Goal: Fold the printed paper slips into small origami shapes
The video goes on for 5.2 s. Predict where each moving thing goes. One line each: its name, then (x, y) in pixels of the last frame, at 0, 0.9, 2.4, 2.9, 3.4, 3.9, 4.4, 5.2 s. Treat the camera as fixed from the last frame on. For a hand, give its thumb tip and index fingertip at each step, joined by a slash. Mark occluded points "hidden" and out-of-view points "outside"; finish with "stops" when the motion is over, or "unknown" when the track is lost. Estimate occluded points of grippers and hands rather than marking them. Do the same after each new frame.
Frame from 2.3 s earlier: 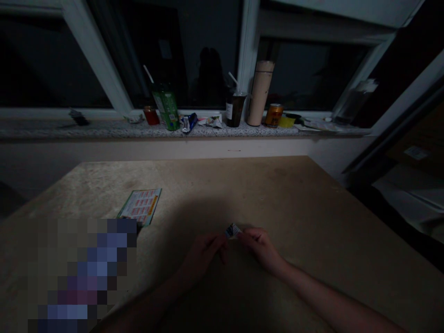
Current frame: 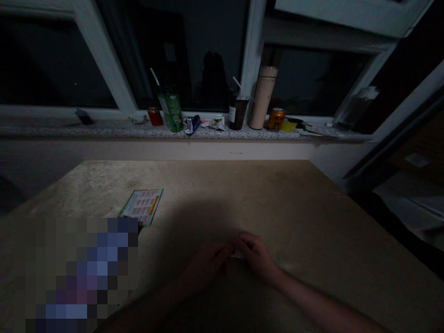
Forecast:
folded paper origami boat: (235, 252) (230, 238) (230, 242) (232, 238) (231, 239) (227, 238) (225, 237) (229, 236)
left hand: (231, 245)/(230, 266) (230, 244)/(230, 225) (235, 252)/(238, 235) (232, 247)/(237, 236) (229, 242)/(235, 250) (225, 239)/(230, 246) (231, 242)/(232, 250) (232, 245)/(234, 245)
right hand: (233, 239)/(236, 254) (234, 236)/(248, 252) (232, 248)/(229, 239) (237, 245)/(232, 234) (240, 245)/(231, 233) (240, 245)/(229, 236) (236, 249)/(226, 239) (240, 243)/(230, 237)

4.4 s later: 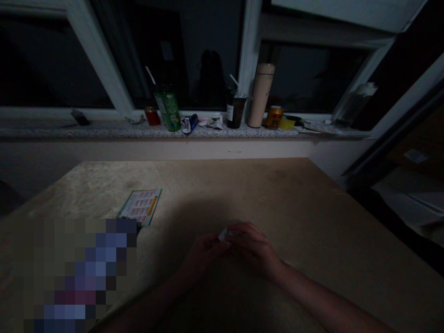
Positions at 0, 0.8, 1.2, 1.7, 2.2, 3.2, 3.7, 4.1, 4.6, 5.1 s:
folded paper origami boat: (224, 236) (228, 235) (228, 242) (230, 246) (229, 250) (231, 252) (230, 251) (233, 256) (235, 242) (233, 244)
left hand: (230, 241)/(231, 249) (232, 244)/(233, 244) (235, 255)/(232, 256) (237, 256)/(234, 269) (238, 263)/(237, 273) (238, 263)/(235, 279) (238, 260)/(236, 274) (238, 259)/(232, 275) (228, 241)/(227, 264) (226, 243)/(228, 253)
right hand: (235, 248)/(225, 238) (239, 242)/(229, 236) (234, 242)/(233, 247) (228, 249)/(232, 259) (227, 246)/(229, 265) (228, 242)/(234, 264) (229, 241)/(231, 267) (232, 237)/(233, 265) (227, 248)/(234, 261) (225, 254)/(239, 265)

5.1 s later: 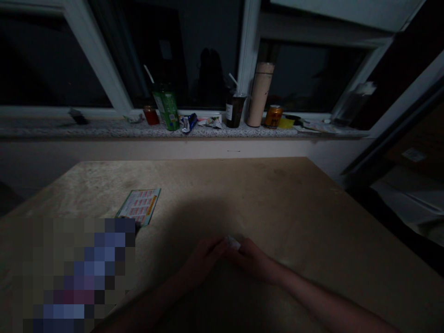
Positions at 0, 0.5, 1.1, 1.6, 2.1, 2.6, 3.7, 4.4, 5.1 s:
left hand: (225, 242)/(227, 252) (225, 239)/(226, 250) (227, 241)/(224, 258) (234, 250)/(228, 265) (234, 256)/(226, 271) (233, 253)/(228, 275) (232, 244)/(233, 257) (225, 240)/(229, 239) (223, 239)/(226, 241)
right hand: (224, 253)/(238, 263) (222, 253)/(233, 265) (221, 259)/(232, 269) (230, 240)/(229, 268) (230, 239)/(231, 257) (230, 239)/(232, 252) (231, 238)/(233, 250) (228, 245)/(225, 249) (233, 240)/(231, 248)

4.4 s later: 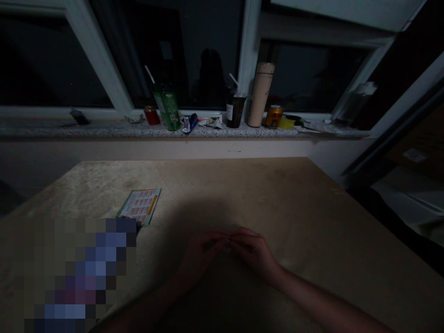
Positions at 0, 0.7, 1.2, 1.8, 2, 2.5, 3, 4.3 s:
left hand: (226, 240)/(230, 239) (223, 239)/(227, 241) (218, 241)/(226, 244) (231, 251)/(223, 242) (230, 249)/(220, 243) (226, 251)/(223, 246) (230, 260)/(229, 249) (227, 244)/(219, 239)
right hand: (228, 245)/(225, 250) (233, 240)/(231, 248) (239, 233)/(240, 244) (239, 234)/(242, 244) (240, 233)/(242, 243) (232, 254)/(232, 226) (232, 262)/(235, 242) (234, 247)/(242, 246)

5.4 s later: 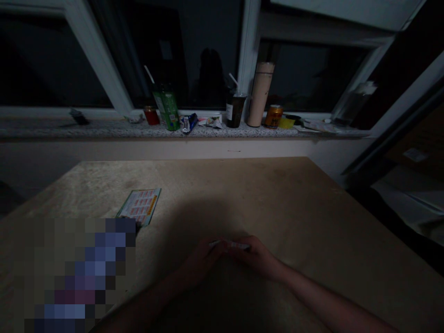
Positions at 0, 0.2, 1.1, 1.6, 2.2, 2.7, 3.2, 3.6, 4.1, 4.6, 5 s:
folded paper origami boat: (230, 244) (230, 245) (233, 246) (234, 244) (231, 239) (230, 233) (230, 237) (227, 227) (221, 202) (215, 193) (215, 194)
left hand: (225, 241)/(232, 252) (226, 241)/(232, 249) (228, 244)/(222, 265) (224, 239)/(219, 262) (213, 229)/(222, 251) (215, 229)/(226, 224) (223, 233)/(221, 224) (215, 225)/(215, 216) (211, 204)/(214, 201) (207, 194)/(210, 192) (208, 195)/(210, 192)
right hand: (230, 249)/(240, 262) (226, 251)/(230, 261) (231, 241)/(235, 254) (229, 251)/(229, 263) (234, 237)/(239, 259) (245, 227)/(226, 239) (237, 233)/(223, 231) (235, 228)/(235, 228) (229, 201)/(230, 202) (223, 189)/(223, 192) (223, 191)/(222, 193)

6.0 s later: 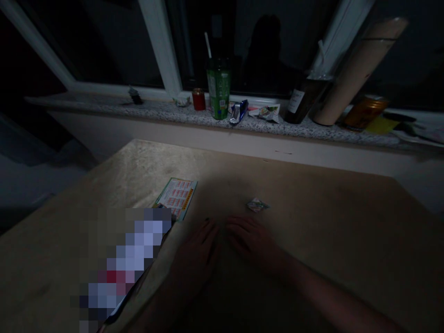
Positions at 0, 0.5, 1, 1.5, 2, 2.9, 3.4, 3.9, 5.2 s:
printed paper slip: (176, 198) (176, 198) (174, 200) (181, 201) (187, 204) (192, 212) (219, 238) (248, 259) (265, 250)
left hand: (216, 244)/(222, 227) (205, 250)/(204, 226) (197, 248)/(191, 228) (201, 245)/(202, 234) (206, 247)/(212, 229) (210, 252)/(217, 226) (220, 269)/(228, 238) (239, 294)/(253, 261) (253, 270)/(262, 242)
right hand: (231, 238)/(222, 230) (207, 226)/(199, 222) (189, 219)/(178, 208) (194, 223)/(187, 216) (200, 223)/(195, 219) (213, 232)/(204, 224) (244, 259)/(232, 251) (270, 292)/(260, 283) (276, 251)/(270, 245)

